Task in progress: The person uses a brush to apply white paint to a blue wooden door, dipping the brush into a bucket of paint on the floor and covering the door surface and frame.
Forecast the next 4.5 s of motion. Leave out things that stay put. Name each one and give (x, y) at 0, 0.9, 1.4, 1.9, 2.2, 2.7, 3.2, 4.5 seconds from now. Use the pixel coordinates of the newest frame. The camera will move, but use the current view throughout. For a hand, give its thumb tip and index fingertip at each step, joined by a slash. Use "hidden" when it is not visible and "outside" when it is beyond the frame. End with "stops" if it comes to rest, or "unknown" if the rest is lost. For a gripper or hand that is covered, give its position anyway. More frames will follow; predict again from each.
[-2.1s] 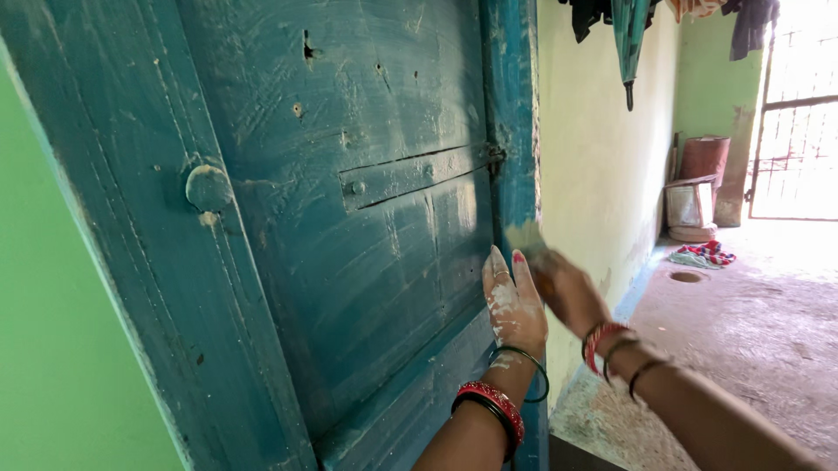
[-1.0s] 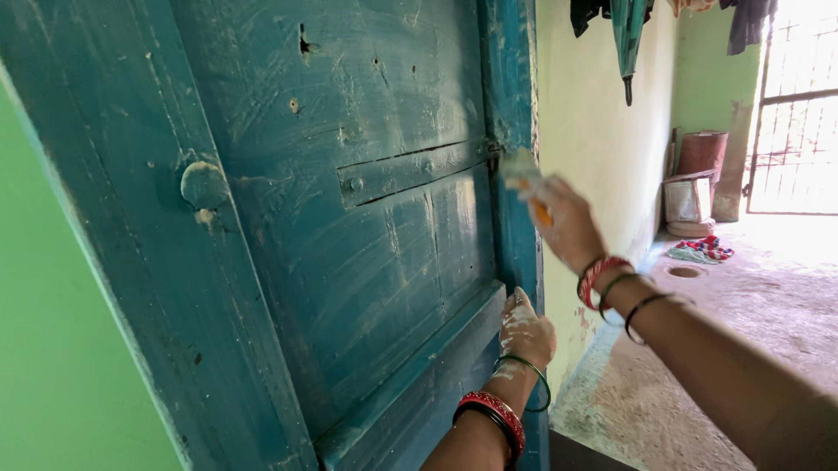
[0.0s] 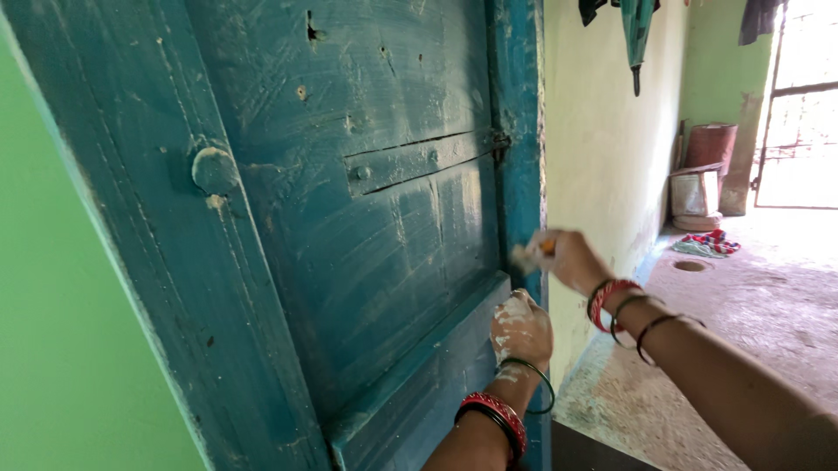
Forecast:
orange-handled paintbrush: (533, 253) (541, 301) (525, 207) (529, 245) (531, 250) (534, 260) (538, 228) (524, 213)
left hand: (532, 308)/(524, 301) (534, 306)/(534, 301) (539, 303)/(527, 280) (521, 279)/(501, 225) (523, 268)/(504, 209) (503, 287)/(510, 237) (513, 285)/(504, 254) (509, 295)/(503, 288)
right hand: (525, 256)/(532, 260) (534, 306)/(537, 299) (521, 217)/(519, 208) (545, 288)/(534, 278) (539, 330)/(538, 320) (533, 266)/(538, 264) (549, 257)/(531, 243) (532, 239)/(515, 217)

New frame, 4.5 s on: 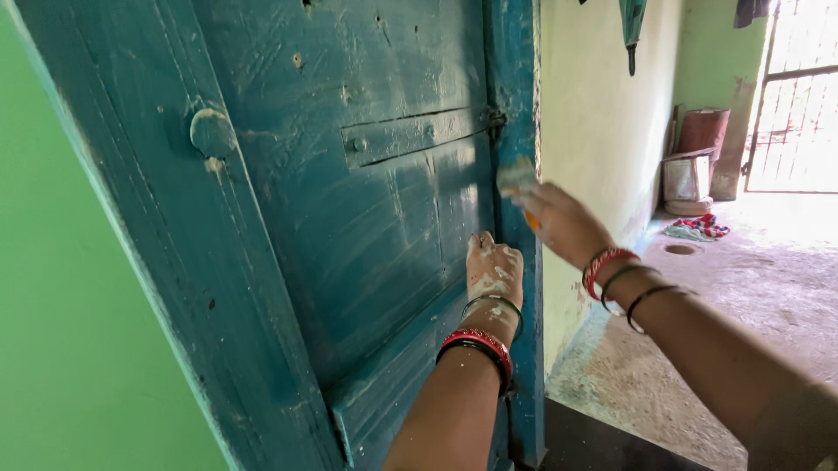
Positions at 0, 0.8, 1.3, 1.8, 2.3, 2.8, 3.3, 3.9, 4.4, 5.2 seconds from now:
orange-handled paintbrush: (522, 192) (536, 262) (529, 127) (530, 247) (531, 200) (533, 136) (535, 244) (521, 309) (523, 367) (525, 461)
left hand: (507, 274)/(502, 268) (508, 263)/(506, 262) (515, 275)/(512, 265) (512, 266)/(508, 263) (510, 275)/(506, 267) (520, 277)/(514, 262) (519, 276)/(514, 268) (522, 347)/(512, 311) (515, 403)/(510, 395) (521, 457)/(507, 434)
right hand: (530, 218)/(513, 197) (527, 266)/(524, 259) (532, 145)/(525, 135) (546, 296)/(530, 283) (529, 338)/(535, 334) (531, 147)/(522, 142) (542, 282)/(532, 264) (527, 353)/(514, 331) (524, 406)/(517, 396) (523, 445)/(531, 441)

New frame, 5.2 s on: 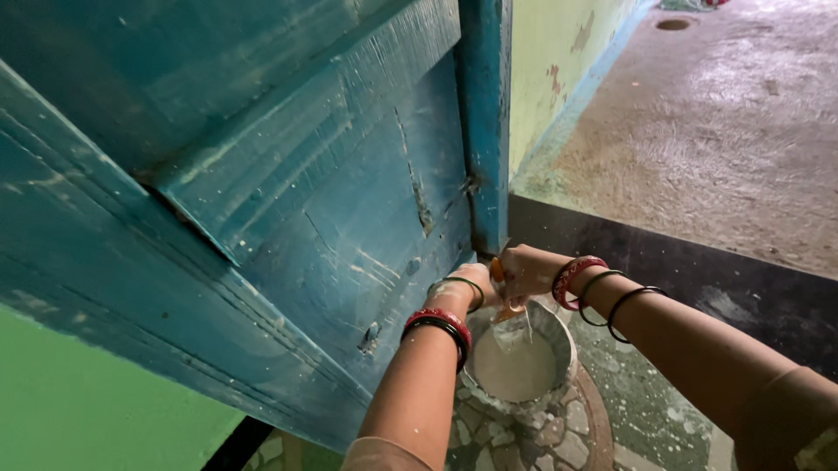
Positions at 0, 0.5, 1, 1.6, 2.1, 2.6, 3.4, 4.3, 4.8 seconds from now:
orange-handled paintbrush: (507, 311) (501, 330) (503, 326) (513, 321) (516, 318) (527, 290) (531, 287) (552, 342) (538, 316)
left hand: (502, 309)/(487, 287) (496, 322)/(476, 300) (490, 319)/(472, 299) (486, 314)/(469, 297) (485, 316)/(469, 296) (487, 311)/(470, 293) stops
right hand: (504, 297)/(513, 292) (500, 319)/(506, 309) (502, 317)/(506, 311) (510, 320)/(515, 315) (505, 323)/(515, 311) (521, 287)/(528, 281) (533, 288)/(529, 285) (581, 314)/(577, 309) (539, 311)/(535, 311)

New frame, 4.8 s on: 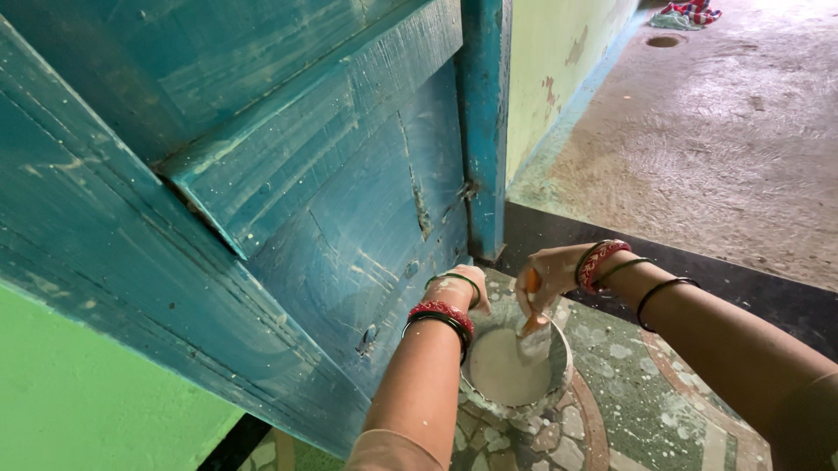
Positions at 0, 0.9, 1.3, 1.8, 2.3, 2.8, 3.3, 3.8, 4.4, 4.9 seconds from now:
orange-handled paintbrush: (534, 321) (523, 215) (508, 151) (500, 89) (509, 124) (506, 69) outside (508, 126) (508, 129) (500, 152)
left hand: (486, 314)/(468, 295) (479, 240)/(466, 189) (501, 164)/(485, 115) (513, 165)/(493, 111) (534, 175)/(497, 130) (525, 176)/(493, 134) (531, 175)/(493, 130) (521, 182)/(488, 140) (529, 206)/(499, 176) (516, 167)/(485, 152)
right hand: (535, 315)/(531, 315) (522, 221)/(526, 215) (507, 167)/(496, 150) (512, 154)/(492, 126) (513, 196)/(504, 169) (501, 182)/(494, 165) outside (511, 138)/(508, 125) (502, 127)/(504, 126) (505, 207)/(504, 189)

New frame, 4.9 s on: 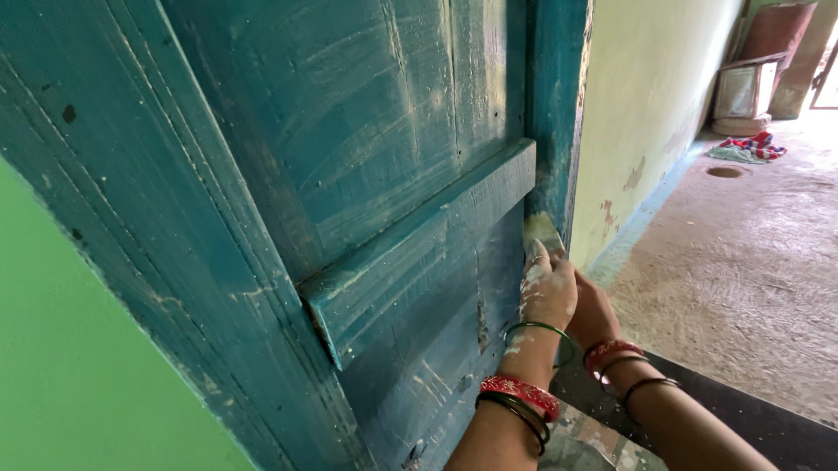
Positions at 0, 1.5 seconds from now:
orange-handled paintbrush: (547, 242) (567, 205)
left hand: (564, 258)/(533, 241) (548, 266)/(548, 243)
right hand: (551, 294)/(550, 276) (559, 215)/(557, 207)

